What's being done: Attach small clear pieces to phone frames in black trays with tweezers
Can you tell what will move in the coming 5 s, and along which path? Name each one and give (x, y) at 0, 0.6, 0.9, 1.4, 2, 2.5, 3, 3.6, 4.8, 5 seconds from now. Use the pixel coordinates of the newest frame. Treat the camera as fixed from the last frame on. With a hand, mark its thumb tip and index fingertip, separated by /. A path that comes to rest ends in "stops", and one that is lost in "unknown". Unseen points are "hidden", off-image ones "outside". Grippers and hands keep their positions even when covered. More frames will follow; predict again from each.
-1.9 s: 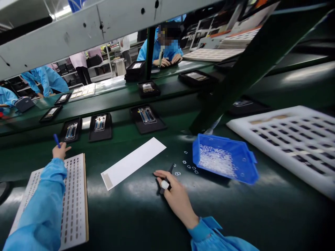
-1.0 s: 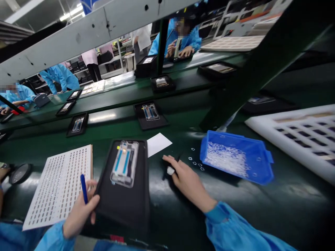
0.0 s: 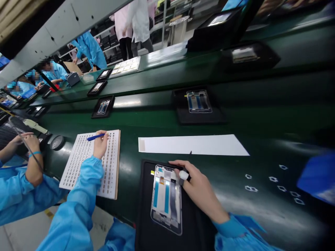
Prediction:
black tray with phone frame: (167, 206) (168, 202) (168, 203) (167, 206) (165, 213) stops
blue pen-shaped picker tool: (96, 137) (90, 132) (92, 133) (112, 143) (143, 173) (148, 156) (146, 159) (154, 168) (152, 168) (150, 173)
black tweezers: (185, 170) (185, 169) (184, 170) (193, 172) (195, 182) (271, 195) (237, 189) (189, 182) stops
left hand: (106, 133)/(106, 134) (97, 137)/(96, 134) (98, 138)/(97, 135) (126, 146)/(120, 144) (164, 172)/(160, 172) (166, 162)/(154, 159) (162, 165)/(157, 163) (166, 174)/(163, 173) (166, 173)/(163, 174) (152, 174)/(158, 178)
right hand: (177, 169)/(170, 164) (175, 168)/(169, 164) (175, 167)/(170, 164) (173, 167)/(175, 163) (176, 172)/(181, 166) (240, 178)/(251, 175) (227, 179)/(217, 175) (184, 184)/(176, 177) (186, 184)/(177, 176) (184, 185)/(175, 178)

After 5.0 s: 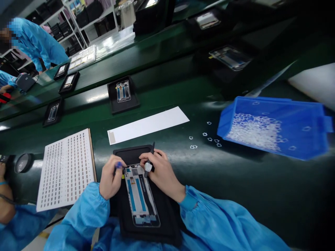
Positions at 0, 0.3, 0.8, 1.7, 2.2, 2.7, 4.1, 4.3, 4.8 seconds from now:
blue pen-shaped picker tool: (119, 165) (142, 185) (145, 189) (123, 152) (124, 151) (120, 152) (140, 158) stops
black tweezers: (150, 161) (150, 162) (191, 149) (122, 127) (121, 129) (158, 160) (155, 162) (155, 164) (153, 165)
left hand: (121, 165)/(126, 167) (130, 175)/(136, 169) (131, 176)/(137, 168) (112, 152)/(119, 142) (113, 152)/(120, 142) (119, 148)/(122, 145) (134, 163)/(133, 164) stops
right hand: (149, 164)/(141, 161) (149, 164)/(141, 162) (191, 147)/(183, 137) (115, 129)/(118, 130) (113, 129)/(118, 131) (145, 157)/(150, 164) (142, 160)/(146, 167) stops

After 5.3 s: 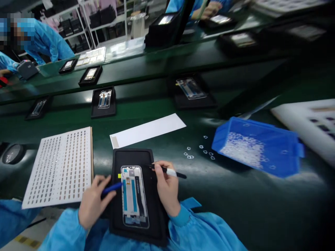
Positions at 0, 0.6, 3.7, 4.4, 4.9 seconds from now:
black tray with phone frame: (136, 196) (133, 108) (114, 96) stops
black tray with phone frame: (104, 101) (104, 101) (144, 172) (151, 189) (151, 189)
blue pen-shaped picker tool: (111, 188) (113, 106) (48, 143) (120, 172) (117, 158)
black tweezers: (169, 172) (170, 160) (164, 156) (156, 166) (155, 163)
left hand: (113, 189)/(112, 175) (118, 112)/(116, 109) (62, 140)/(59, 141) (135, 163)/(132, 165) (134, 158)/(128, 158)
right hand: (158, 164)/(155, 166) (166, 153)/(162, 143) (153, 152)/(154, 145) (142, 160)/(144, 154) (143, 161)/(146, 156)

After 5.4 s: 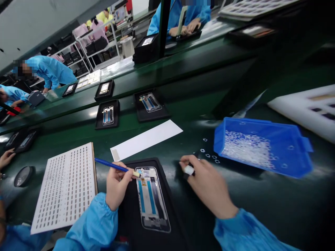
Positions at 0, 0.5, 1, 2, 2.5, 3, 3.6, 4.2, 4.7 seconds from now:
blue pen-shaped picker tool: (116, 167) (125, 167) (135, 173) (143, 183) (132, 172) (151, 194) (136, 178) (124, 166) (124, 166)
black tweezers: (191, 166) (161, 165) (158, 172) (158, 172) (158, 172) (158, 173) (164, 149) (121, 142) (125, 141)
left hand: (131, 168)/(124, 168) (139, 170)/(138, 170) (144, 174)/(143, 173) (147, 177)/(147, 176) (143, 172)/(140, 172) (138, 182)/(145, 177) (125, 169)/(131, 162) (114, 167)/(120, 155) (114, 167)/(120, 155)
right hand: (184, 166)/(179, 162) (158, 167)/(151, 167) (156, 173)/(148, 171) (158, 176)/(150, 172) (157, 175)/(149, 171) (157, 175)/(149, 171) (151, 145)/(146, 144) (115, 144)/(119, 145) (116, 140)/(123, 143)

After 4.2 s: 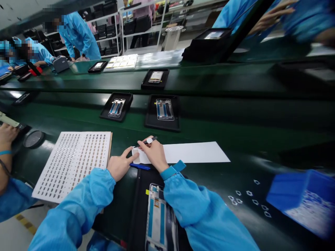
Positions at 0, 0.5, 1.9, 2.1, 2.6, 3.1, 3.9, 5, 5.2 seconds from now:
black tray with phone frame: (159, 215) (159, 215) (159, 215) (159, 215) (159, 215) (159, 215) (153, 220) (168, 114) (168, 114)
black tray with phone frame: (163, 112) (163, 112) (163, 112) (163, 112) (163, 112) (163, 112) (163, 112) (163, 112) (132, 107)
blue pen-shaped picker tool: (139, 167) (138, 166) (170, 180) (171, 180) (175, 185) (174, 185) (127, 250) (123, 106) (121, 109)
black tweezers: (147, 142) (154, 144) (197, 196) (198, 197) (200, 201) (195, 200) (217, 215) (226, 203) (191, 191)
left hand: (127, 163)/(137, 154) (127, 163)/(137, 154) (164, 183)/(160, 186) (165, 182)/(160, 186) (164, 186)/(163, 183) (165, 185)/(162, 183) (131, 236)/(125, 197) (126, 112)/(121, 109) (122, 114)/(118, 114)
right hand: (138, 141)/(142, 144) (145, 138)/(149, 144) (181, 187)/(180, 195) (182, 187)/(180, 195) (183, 190)/(184, 199) (180, 189)/(180, 196) (209, 198)/(193, 186) (224, 207)/(210, 192) (199, 196)/(181, 181)

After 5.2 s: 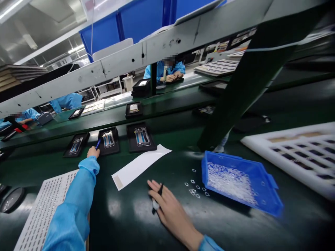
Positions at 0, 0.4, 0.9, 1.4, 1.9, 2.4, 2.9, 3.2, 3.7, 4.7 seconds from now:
black tray with phone frame: (108, 140) (103, 142) (116, 224) (135, 245) (137, 231) (141, 233) (140, 248) stops
blue pen-shaped picker tool: (98, 144) (89, 145) (83, 239) (62, 230) (64, 175) (74, 172) (86, 190) (99, 205) (107, 189) (115, 199)
black tweezers: (157, 199) (148, 176) (151, 169) (149, 174) (150, 192) (148, 191) (132, 199) (138, 201) (146, 201) (146, 204)
long white backing strip: (139, 166) (138, 178) (147, 166) (143, 173) stops
left hand: (99, 149)/(97, 149) (93, 149)/(91, 147) (92, 239)/(91, 219) (70, 223)/(78, 228) (74, 176)/(73, 174) (81, 174)/(79, 171) (101, 190)/(97, 188) (117, 200)/(113, 199) (121, 193)/(116, 191) (126, 202)/(126, 202)
right hand: (164, 203)/(148, 193) (149, 182)/(142, 176) (152, 173)/(145, 167) (144, 177)/(141, 172) (147, 197)/(140, 188) (148, 198)/(139, 190) (121, 199)/(124, 194) (123, 198)/(128, 193) (133, 200)/(140, 196) (148, 204)/(139, 204)

